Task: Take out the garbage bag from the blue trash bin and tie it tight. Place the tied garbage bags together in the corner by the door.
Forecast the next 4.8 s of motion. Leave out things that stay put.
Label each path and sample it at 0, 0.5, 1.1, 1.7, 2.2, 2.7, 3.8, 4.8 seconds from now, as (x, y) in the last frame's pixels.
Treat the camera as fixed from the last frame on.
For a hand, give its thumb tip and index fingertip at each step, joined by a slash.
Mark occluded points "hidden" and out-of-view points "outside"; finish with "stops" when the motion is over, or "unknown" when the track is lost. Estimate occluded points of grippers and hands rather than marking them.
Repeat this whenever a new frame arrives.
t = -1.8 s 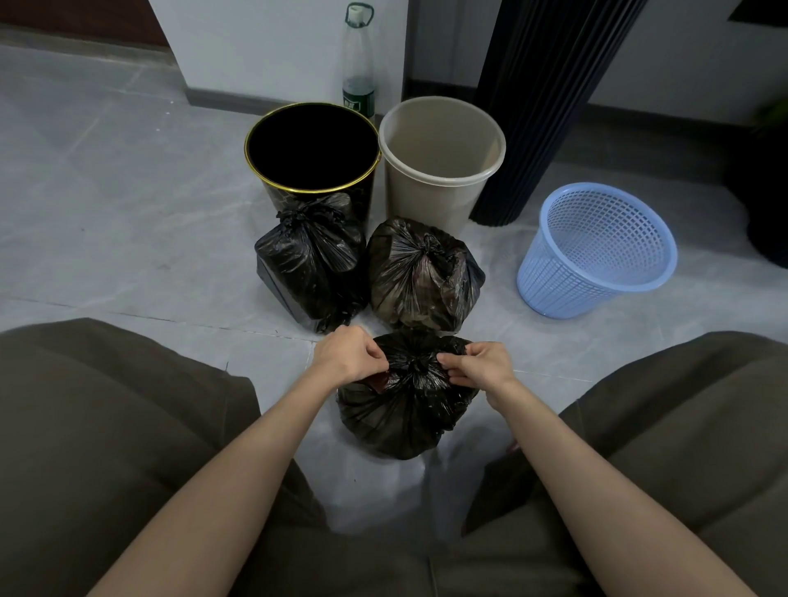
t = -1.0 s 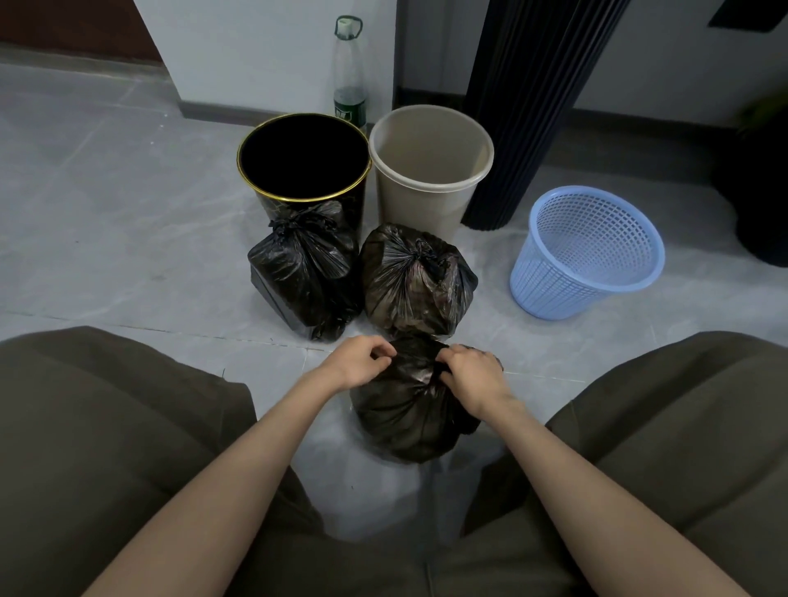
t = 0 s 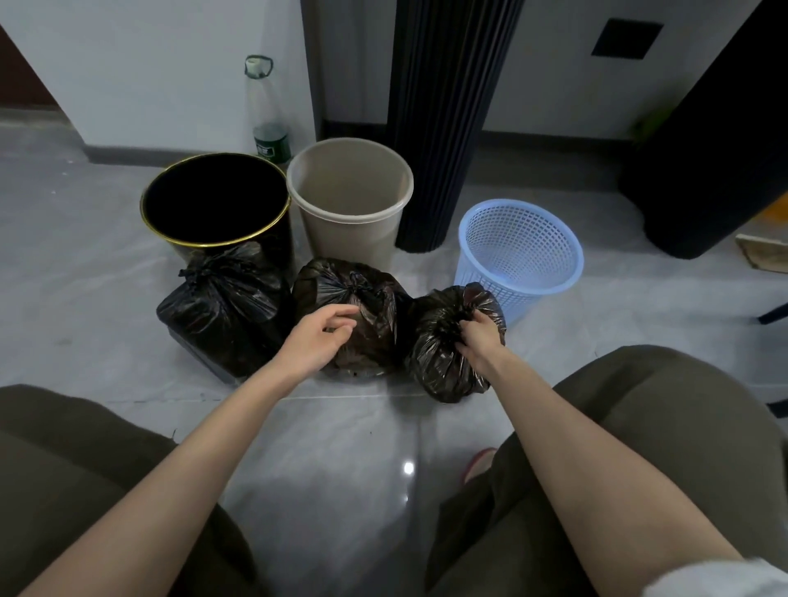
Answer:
oblong black garbage bag: (227, 311) (227, 311) (227, 311) (227, 311) (243, 303) (231, 305) hidden outside
large round brownish-black garbage bag: (355, 314) (355, 314) (355, 314) (355, 314) (347, 314) (344, 314) outside outside
left hand: (350, 324)/(361, 307) (320, 312)/(332, 291) (202, 160)/(223, 138) (168, 250)/(175, 242) (209, 273)/(203, 257) (187, 278)/(189, 273) unknown
right hand: (460, 329)/(457, 308) (426, 295)/(421, 278) (311, 176)/(298, 165) (314, 254)/(309, 247) (341, 295)/(343, 280) (334, 291)/(335, 289) outside outside

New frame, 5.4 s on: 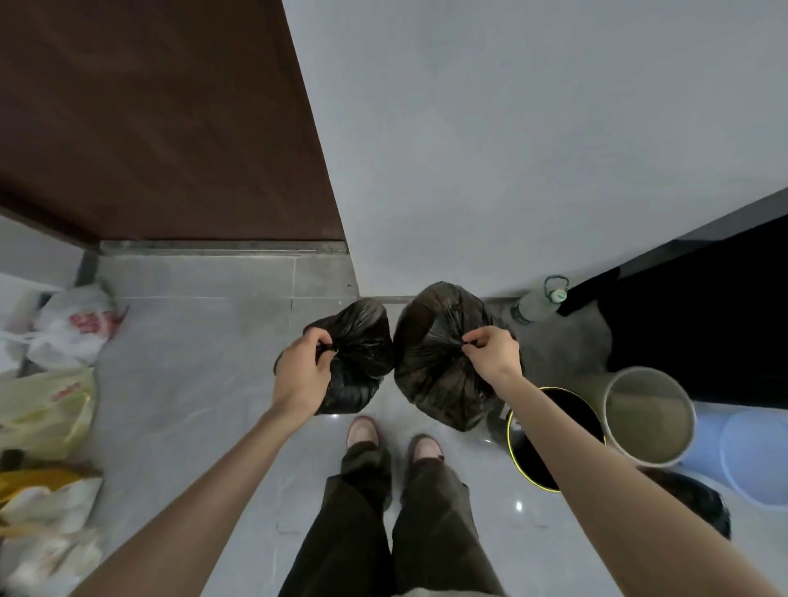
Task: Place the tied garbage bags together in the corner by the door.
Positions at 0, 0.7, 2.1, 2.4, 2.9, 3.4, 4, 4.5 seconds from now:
oblong black garbage bag: (347, 357) (360, 328) stops
large round brownish-black garbage bag: (449, 356) (426, 335) stops
left hand: (330, 349)/(329, 342) (353, 319)/(355, 315) (368, 302)/(371, 288) (365, 317)/(370, 296) (378, 450)/(393, 416) outside outside outside
right hand: (469, 344)/(465, 338) (431, 330)/(430, 323) (436, 316)/(428, 304) (469, 334)/(456, 320) (502, 488)/(491, 459) outside outside outside

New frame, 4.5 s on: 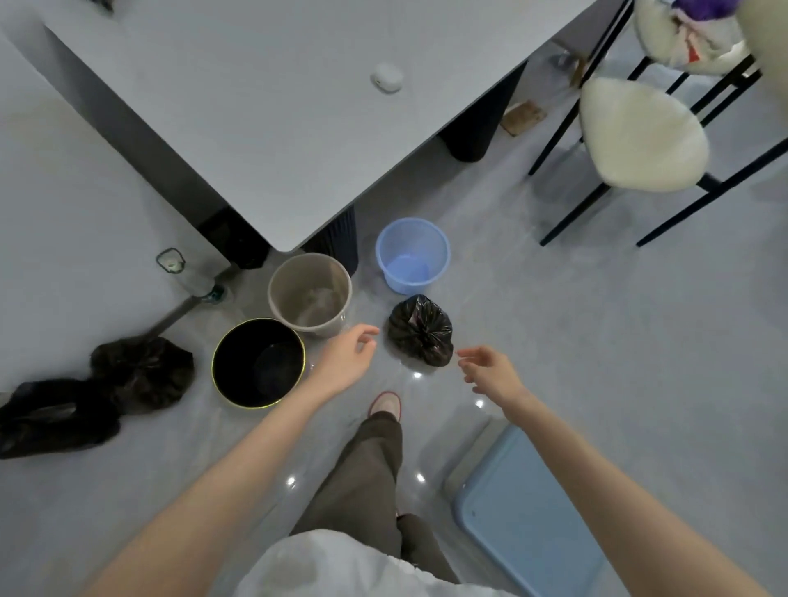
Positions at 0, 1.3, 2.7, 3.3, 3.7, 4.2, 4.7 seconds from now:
small round black garbage bag: (421, 330) (419, 330) (426, 346) (407, 331) (323, 374) (156, 429) (115, 350)
left hand: (372, 342)/(377, 331) (403, 334)/(404, 330) (412, 322)/(411, 320) (380, 331)/(381, 327) (265, 398)/(265, 392) (10, 476)/outside outside
right hand: (465, 365)/(458, 356) (425, 337)/(431, 327) (437, 336)/(430, 330) (427, 321)/(413, 313) (323, 373)/(307, 369) (85, 443)/(72, 436) (53, 341)/(51, 335)

